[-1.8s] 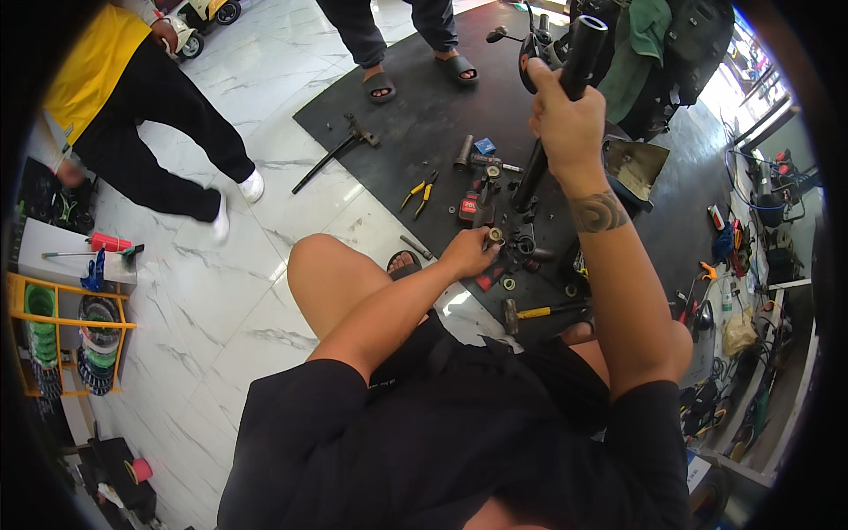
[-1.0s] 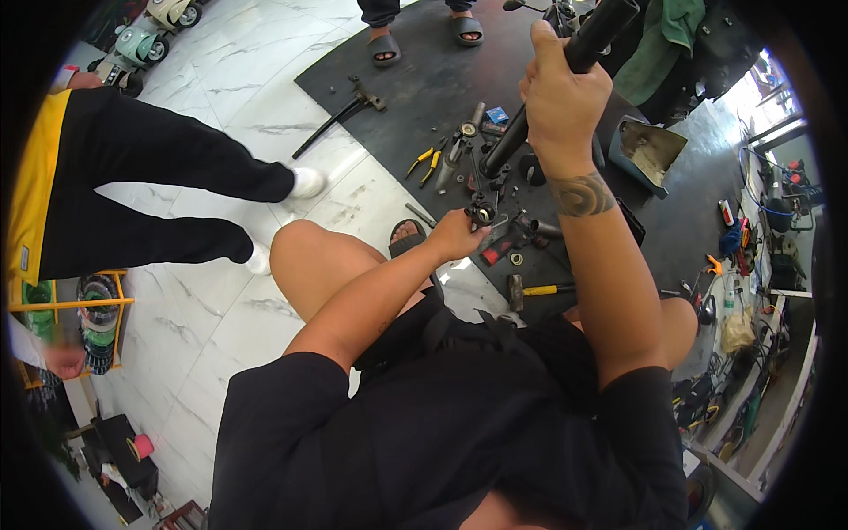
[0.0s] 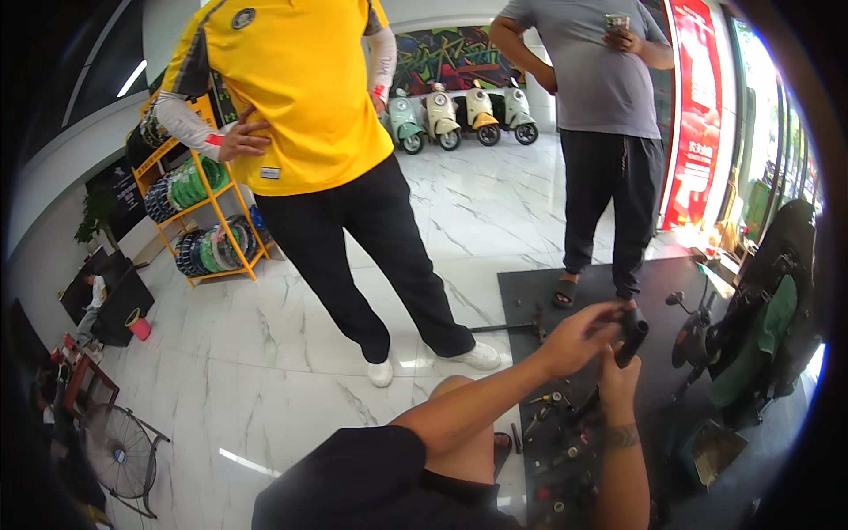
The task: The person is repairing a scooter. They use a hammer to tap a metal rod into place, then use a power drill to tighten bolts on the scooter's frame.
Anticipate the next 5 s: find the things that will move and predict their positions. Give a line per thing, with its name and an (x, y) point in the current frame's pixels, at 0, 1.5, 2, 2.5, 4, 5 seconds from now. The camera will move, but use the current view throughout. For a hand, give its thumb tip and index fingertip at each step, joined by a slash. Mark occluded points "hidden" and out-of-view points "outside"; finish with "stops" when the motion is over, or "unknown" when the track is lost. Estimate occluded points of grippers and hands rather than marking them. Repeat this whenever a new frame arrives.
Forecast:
black scooter front fork: (592, 395) (625, 394) (641, 392) (606, 398) (602, 397) (607, 388)
yellow-handled hammer: outside outside outside outside (607, 465) (576, 399)
left hand: (613, 331)/(615, 309) (678, 302)/(661, 331) (665, 307)/(665, 324) (677, 307)/(669, 326) (689, 323)/(684, 330) (678, 322)/(674, 332)
right hand: (607, 344)/(609, 364) (581, 487)/(584, 492) outside outside (599, 481)/(595, 501) (572, 408)/(575, 433)

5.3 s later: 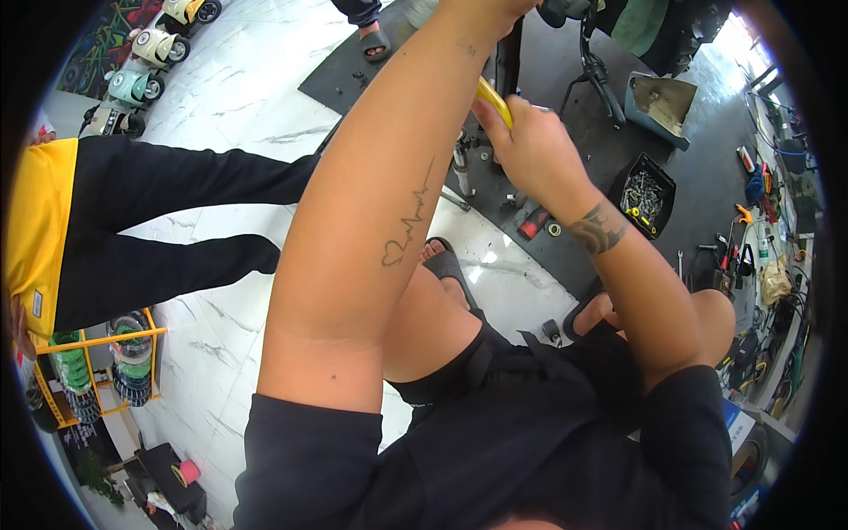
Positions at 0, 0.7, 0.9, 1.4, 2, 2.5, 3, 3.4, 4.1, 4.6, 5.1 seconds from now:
black scooter front fork: (509, 66) (501, 109) (501, 96) (533, 92) (481, 135) (517, 160) (516, 161) (519, 159) (494, 82) (473, 88) (503, 94)
yellow-handled hammer: (492, 99) (484, 146) (526, 147) (705, 249) (640, 317) stops
small silver bolt: hidden hidden hidden hidden hidden hidden hidden hidden hidden (747, 363) (722, 224)
right hand: (481, 120)/(511, 144) (483, 150)/(511, 165) (546, 167)/(576, 175) (709, 273)/(713, 282) (615, 338)/(625, 336) (645, 424)/(646, 424) outside outside (670, 399)/(661, 395) (749, 369)/(746, 361) (723, 229)/(722, 226)

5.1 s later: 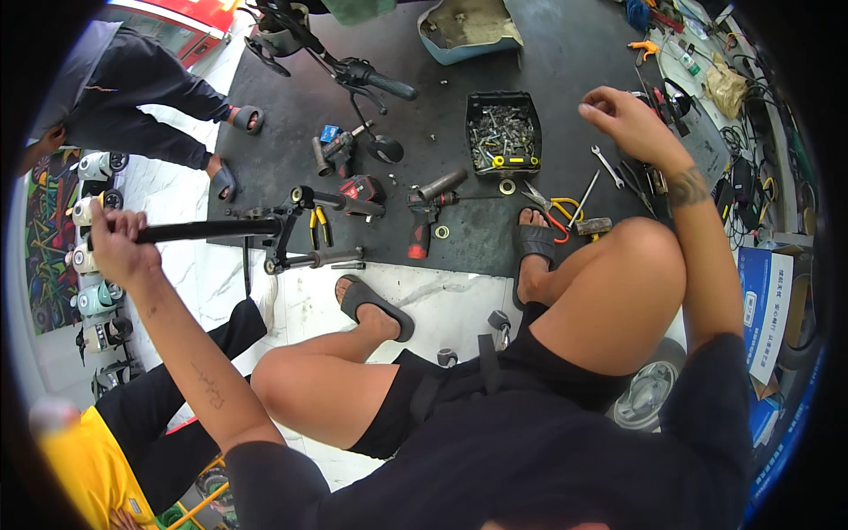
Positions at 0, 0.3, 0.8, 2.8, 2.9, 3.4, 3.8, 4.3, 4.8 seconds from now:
black scooter front fork: (252, 227) (253, 224) (251, 234) (194, 276) (193, 279) (196, 271) (189, 272) stops
small silver bolt: (584, 105) (514, 157) hidden (338, 197) stops
left hand: (92, 203)/(108, 222) (84, 217)/(101, 234) (80, 236)/(94, 253) (100, 201)/(126, 200) (101, 206)/(124, 201) (101, 200)/(123, 197) (100, 203)/(119, 206) stops
right hand: (587, 113)/(589, 106) (518, 158)/(520, 158) (490, 156)/(497, 134) (337, 203)/(343, 192) (333, 201)/(339, 190) (332, 203)/(337, 193) (330, 203)/(336, 195) (330, 192)/(343, 209) (331, 190)/(338, 207)

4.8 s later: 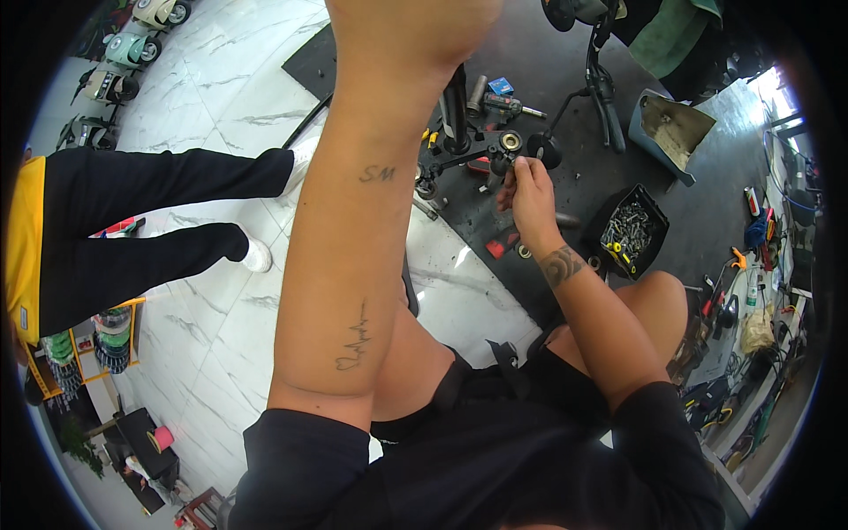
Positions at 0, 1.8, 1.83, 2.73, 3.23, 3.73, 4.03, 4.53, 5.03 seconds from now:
black scooter front fork: (456, 119) (519, 122) (519, 122) (496, 123) (500, 123) (457, 125) (433, 128) (430, 127) (492, 114)
small silver bolt: (515, 159) (498, 152) (497, 152) (495, 153) (591, 202) hidden hidden hidden hidden
small silver bolt: hidden hidden hidden hidden hidden hidden hidden (633, 218) (717, 206)
right hand: (523, 156)/(508, 172) (501, 154)/(505, 166) (500, 156)/(505, 166) (494, 165)/(504, 155) (602, 209)/(597, 204) (616, 227)/(616, 221) (614, 230)/(618, 223) (637, 223)/(635, 217) (721, 213)/(712, 192)

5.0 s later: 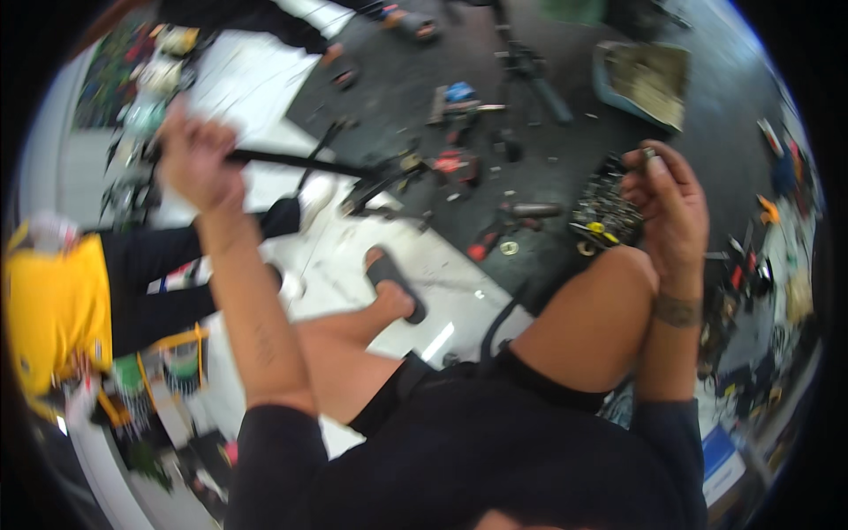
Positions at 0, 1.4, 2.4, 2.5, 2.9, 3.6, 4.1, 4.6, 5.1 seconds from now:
black scooter front fork: (338, 168) (271, 214) stops
small silver bolt: (648, 155) (431, 177) (426, 181) (427, 181) (436, 177) (426, 178) stops
left hand: (174, 110)/(188, 131) (174, 101)/(193, 124) (178, 106)/(198, 142) (174, 110)/(195, 145) (173, 105)/(190, 137) (177, 104)/(194, 129) (177, 102)/(196, 118) (183, 98)/(203, 113) (190, 96)/(209, 110)
right hand: (654, 163)/(640, 139) (437, 181)/(444, 174) (433, 183)/(440, 172) (433, 181)/(441, 176) (442, 168)/(436, 188) stops

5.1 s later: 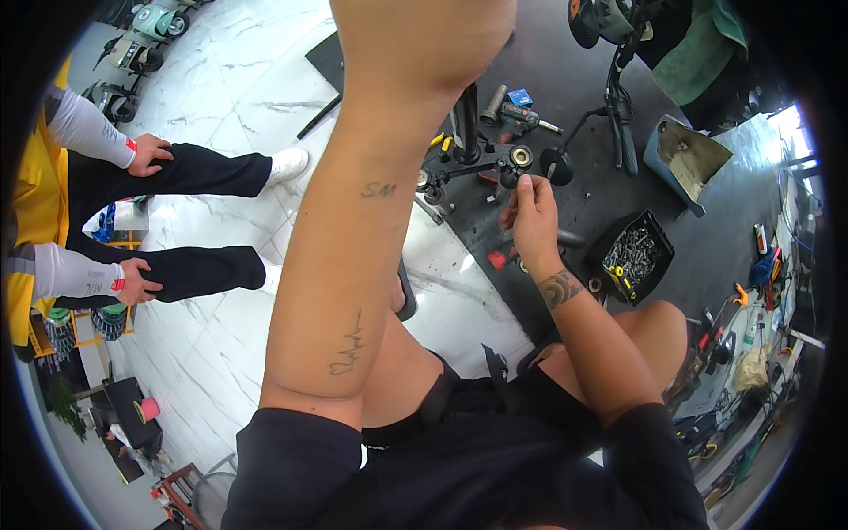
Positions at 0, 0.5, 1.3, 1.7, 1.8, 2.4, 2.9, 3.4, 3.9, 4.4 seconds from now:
black scooter front fork: (465, 132) (451, 137) (444, 139) (452, 131) (456, 127) (480, 138) (449, 124) (438, 122) (412, 121) (415, 124)
yellow-handled hammer: hidden hidden hidden hidden hidden (605, 392) (602, 374) (619, 408) stops
long metal socket: hidden hidden hidden hidden hidden (694, 320) (694, 320) (694, 320) (694, 320) (672, 297)
right hand: (529, 172)/(514, 194) (525, 173)/(512, 192) (531, 171)/(518, 194) (536, 169)/(524, 188) (560, 154)/(545, 174) (608, 346)/(609, 353) (587, 370)/(593, 377) (607, 403)/(608, 411) (680, 318)/(681, 315) (682, 313)/(688, 306)

